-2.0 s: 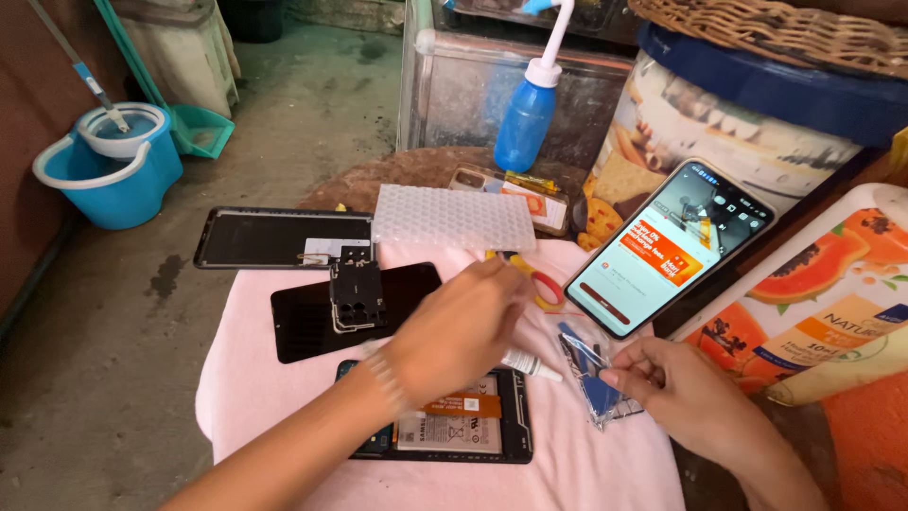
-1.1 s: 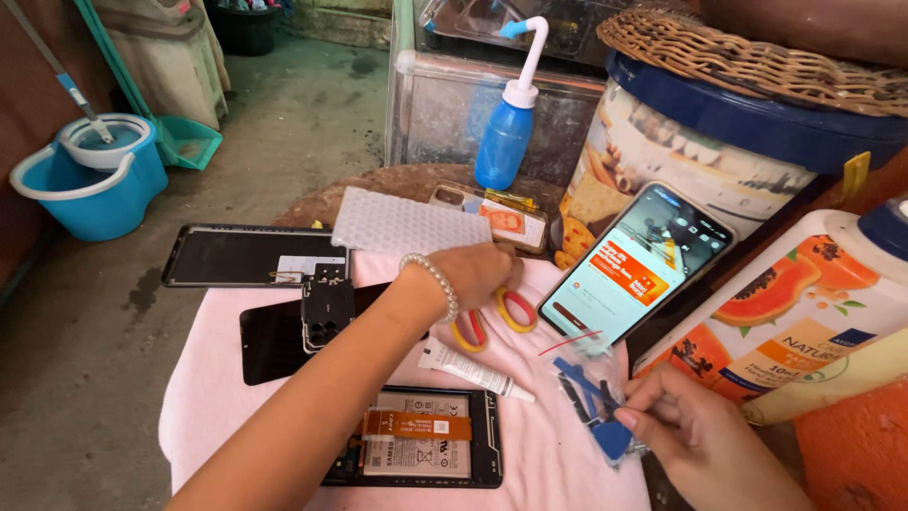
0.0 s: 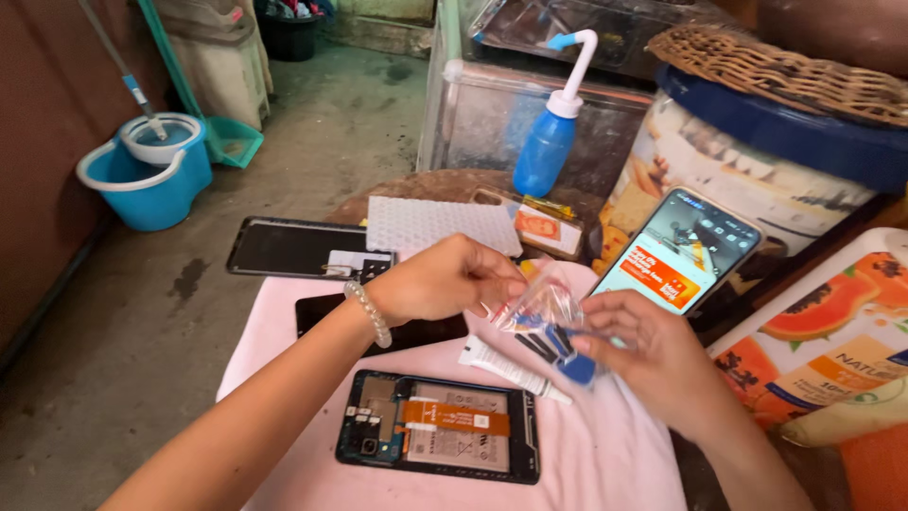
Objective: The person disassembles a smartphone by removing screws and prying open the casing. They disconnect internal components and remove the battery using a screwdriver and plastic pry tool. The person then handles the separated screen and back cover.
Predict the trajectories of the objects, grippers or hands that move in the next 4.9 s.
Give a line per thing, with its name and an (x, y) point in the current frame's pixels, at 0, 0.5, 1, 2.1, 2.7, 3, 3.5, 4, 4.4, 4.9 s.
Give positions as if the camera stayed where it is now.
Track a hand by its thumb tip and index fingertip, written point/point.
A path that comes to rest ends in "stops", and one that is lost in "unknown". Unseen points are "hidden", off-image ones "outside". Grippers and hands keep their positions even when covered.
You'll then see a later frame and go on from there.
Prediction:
clear plastic zip bag: (546, 324) (530, 285) (533, 278) (535, 290) (529, 301) (528, 302) (523, 313) (520, 313) (511, 315) (529, 316)
blue plastic pry tools: (553, 341) hidden hidden (506, 280) (511, 298) (514, 297) (523, 306) (529, 305) (582, 345) (595, 404)
blue triangular pick: (579, 369) hidden hidden hidden hidden hidden hidden hidden (491, 314) (512, 322)
left hand: (515, 293)/(522, 296) (511, 264)/(509, 273) (518, 251)/(489, 269) (473, 287)/(504, 266) (482, 297)/(510, 280) (484, 310)/(514, 273) (477, 323)/(492, 276) (476, 308)/(499, 275) (467, 318)/(485, 282) (474, 315)/(510, 272)
right hand: (579, 345)/(578, 316) (533, 287)/(555, 261) (572, 270)/(567, 272) (560, 327)/(540, 271) (532, 326)/(527, 289) (522, 328)/(523, 292) (557, 345)/(540, 313) (559, 335)/(545, 307) (605, 373)/(627, 374) (603, 447)/(628, 425)

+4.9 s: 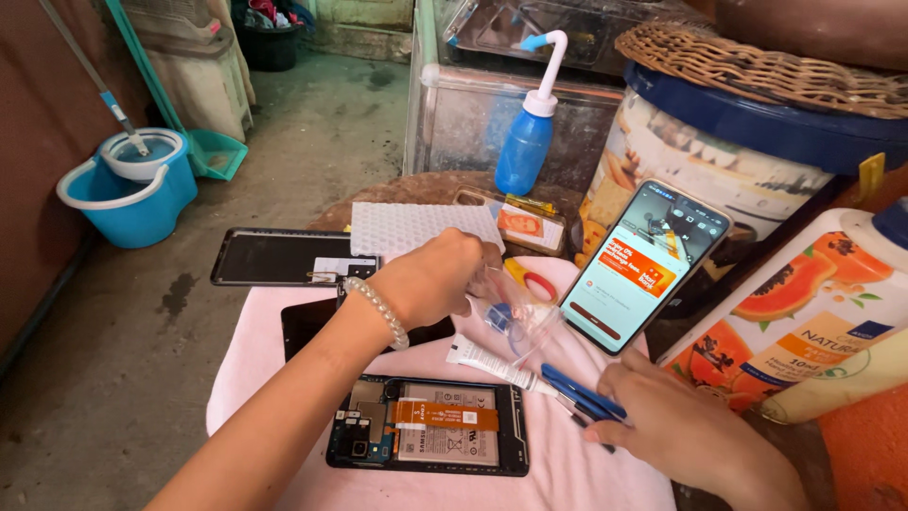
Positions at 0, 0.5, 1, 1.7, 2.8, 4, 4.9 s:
clear plastic zip bag: (514, 309) (509, 299) (527, 287) (527, 287) (479, 240) (459, 248) (517, 301)
white glue tube: (498, 366) (498, 366) (498, 366) (498, 366) (498, 366) (445, 254) hidden
blue triangular pick: (498, 317) (502, 319) (506, 324) (505, 326) (509, 333) stops
left hand: (460, 311)/(493, 267) (488, 267)/(511, 251) (494, 283)/(497, 255) (502, 262)/(505, 253) (423, 230)/(429, 229) (405, 238)/(413, 237) (498, 254)/(494, 249)
right hand: (591, 435)/(615, 412) (533, 297)/(531, 277) (561, 287)/(557, 283) (564, 290)/(561, 290) (548, 345)/(545, 321) (494, 273)/(476, 233) (546, 305)/(540, 300)

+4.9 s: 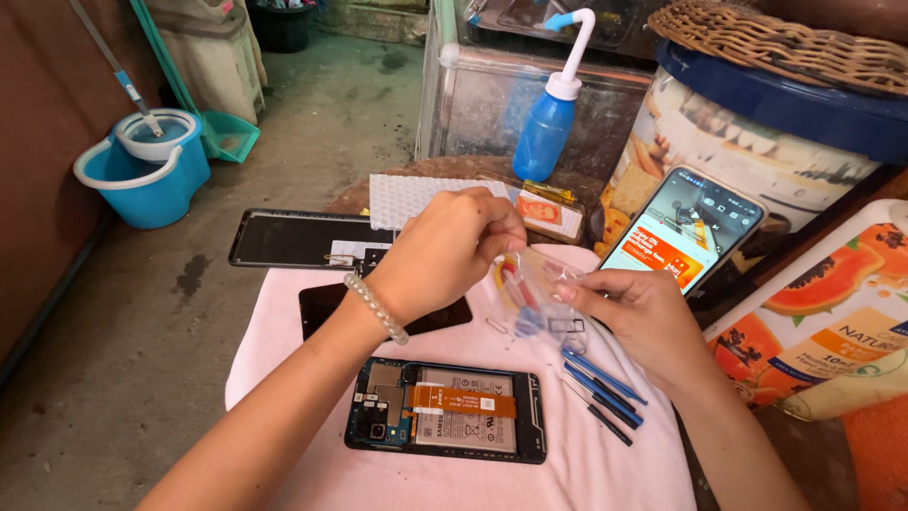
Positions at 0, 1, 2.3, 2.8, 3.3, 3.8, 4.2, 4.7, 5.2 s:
clear plastic zip bag: (536, 291) (543, 291) (556, 290) (544, 267) (469, 243) (459, 246) stops
opened smartphone with exposed battery: (445, 410) (445, 410) (445, 410) (445, 410) (445, 410) (446, 412) (459, 377) (493, 353) (502, 330)
white glue tube: hidden hidden hidden hidden (469, 259) (449, 247) stops
left hand: (519, 242)/(514, 236) (524, 248)/(514, 248) (519, 259)/(515, 260) (506, 265)/(508, 243) (453, 238)/(422, 222) (395, 479)/(439, 361) (432, 389)/(447, 361) (450, 389)/(471, 301) (448, 367)/(483, 289)
right hand: (564, 295)/(557, 290) (579, 290)/(571, 285) (564, 306)/(568, 297) (564, 292)/(559, 282) (539, 356)/(534, 299) (527, 472)/(522, 358) (539, 410)/(532, 381) (571, 317)/(561, 354) (600, 301)/(566, 287)

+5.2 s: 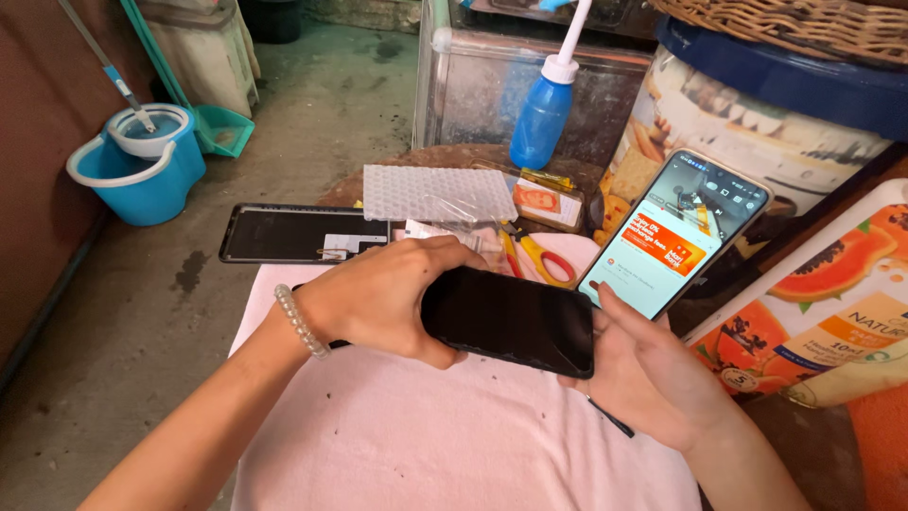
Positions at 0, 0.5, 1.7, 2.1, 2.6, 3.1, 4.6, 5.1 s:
opened smartphone with exposed battery: (506, 321) (498, 325) (464, 431) (461, 440) (467, 440) (457, 440) stops
left hand: (452, 359)/(487, 279) (447, 363)/(474, 285) (393, 472)/(458, 354) (401, 486)/(451, 380) (432, 490)/(461, 384) (487, 390)/(489, 381) (508, 340)/(497, 320) (494, 317)/(482, 307)
right hand: (607, 290)/(572, 276) (611, 282)/(575, 300) (547, 492)/(531, 458) (566, 424)/(561, 405) (557, 430)/(555, 415) (541, 359)/(535, 346) (534, 353)/(543, 341) (521, 373)/(524, 343)

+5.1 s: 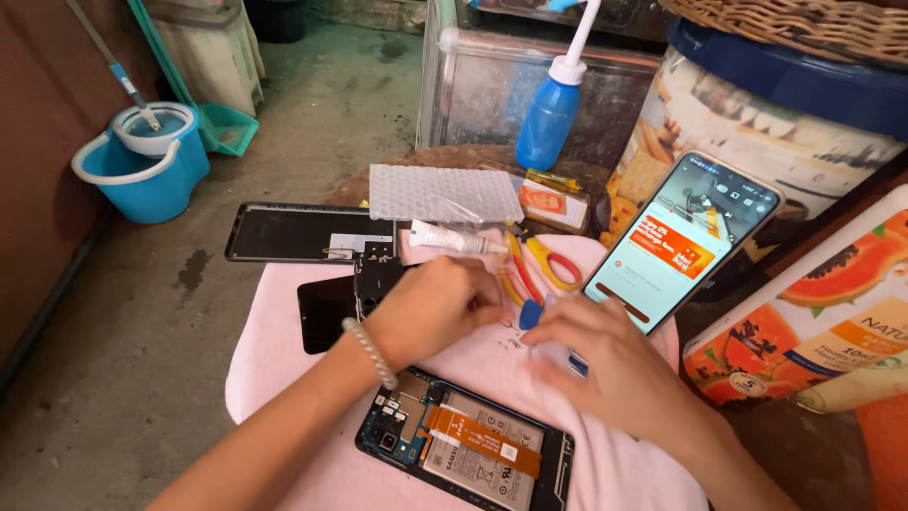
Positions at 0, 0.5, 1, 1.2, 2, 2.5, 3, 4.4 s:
opened smartphone with exposed battery: (465, 443) (468, 436) (494, 420) (494, 420) (494, 420) (494, 420) (494, 420) (497, 413)
small black screwdriver: (614, 410) (614, 410) (614, 410) (614, 410) (614, 410) (614, 410) (612, 408) (539, 339)
left hand: (505, 316)/(493, 306) (447, 270)/(441, 271) (446, 265)/(441, 268) (444, 263)/(439, 265) (388, 220)/(409, 233) (383, 219)/(402, 232) (382, 220)/(402, 235) (423, 452)/(452, 338)
right hand: (532, 374)/(535, 343) (538, 488)/(522, 366) (545, 400)/(555, 339) (599, 321)/(598, 309) (624, 308)/(624, 299) (600, 396)/(622, 390) (616, 403)/(639, 400) (565, 343)/(548, 334)

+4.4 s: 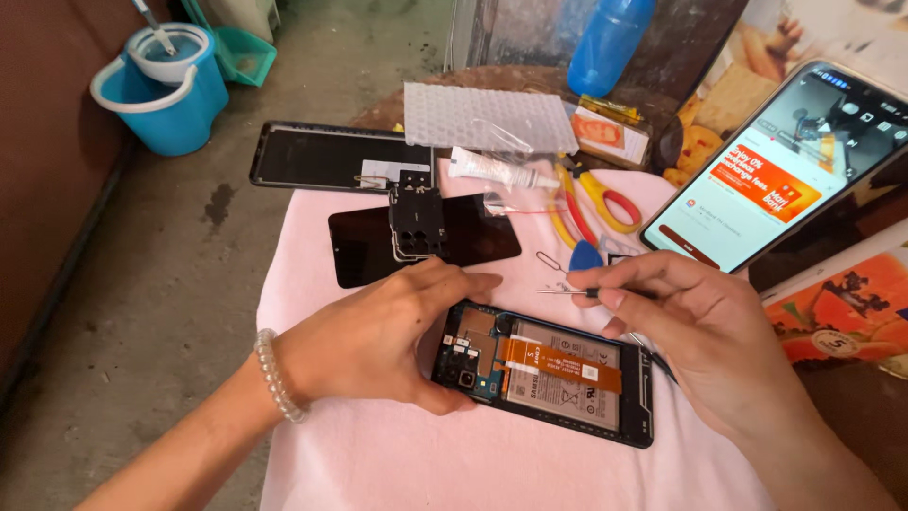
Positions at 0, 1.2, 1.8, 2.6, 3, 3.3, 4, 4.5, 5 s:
opened smartphone with exposed battery: (542, 372) (535, 374) (539, 361) (521, 353) (523, 354) (524, 353) (524, 356) (527, 361) (530, 366)
small black screwdriver: (593, 292) (570, 319) (568, 305) (517, 344) (517, 347) (519, 342) (514, 356) (513, 358) (517, 363)
left hand: (457, 411)/(491, 287) (519, 310)/(532, 278) (492, 406)/(495, 311) (476, 408)/(468, 260) (477, 408)/(469, 264) (479, 409)/(470, 264) (477, 407)/(474, 266) (476, 408)/(492, 319) (489, 370)/(505, 308)
right hand: (623, 298)/(601, 287) (591, 297)/(552, 292) (594, 316)/(582, 298) (527, 364)/(526, 339) (526, 368)/(524, 339) (530, 363)/(524, 334) (526, 385)/(512, 362) (531, 376)/(506, 362) (513, 387)/(508, 359)

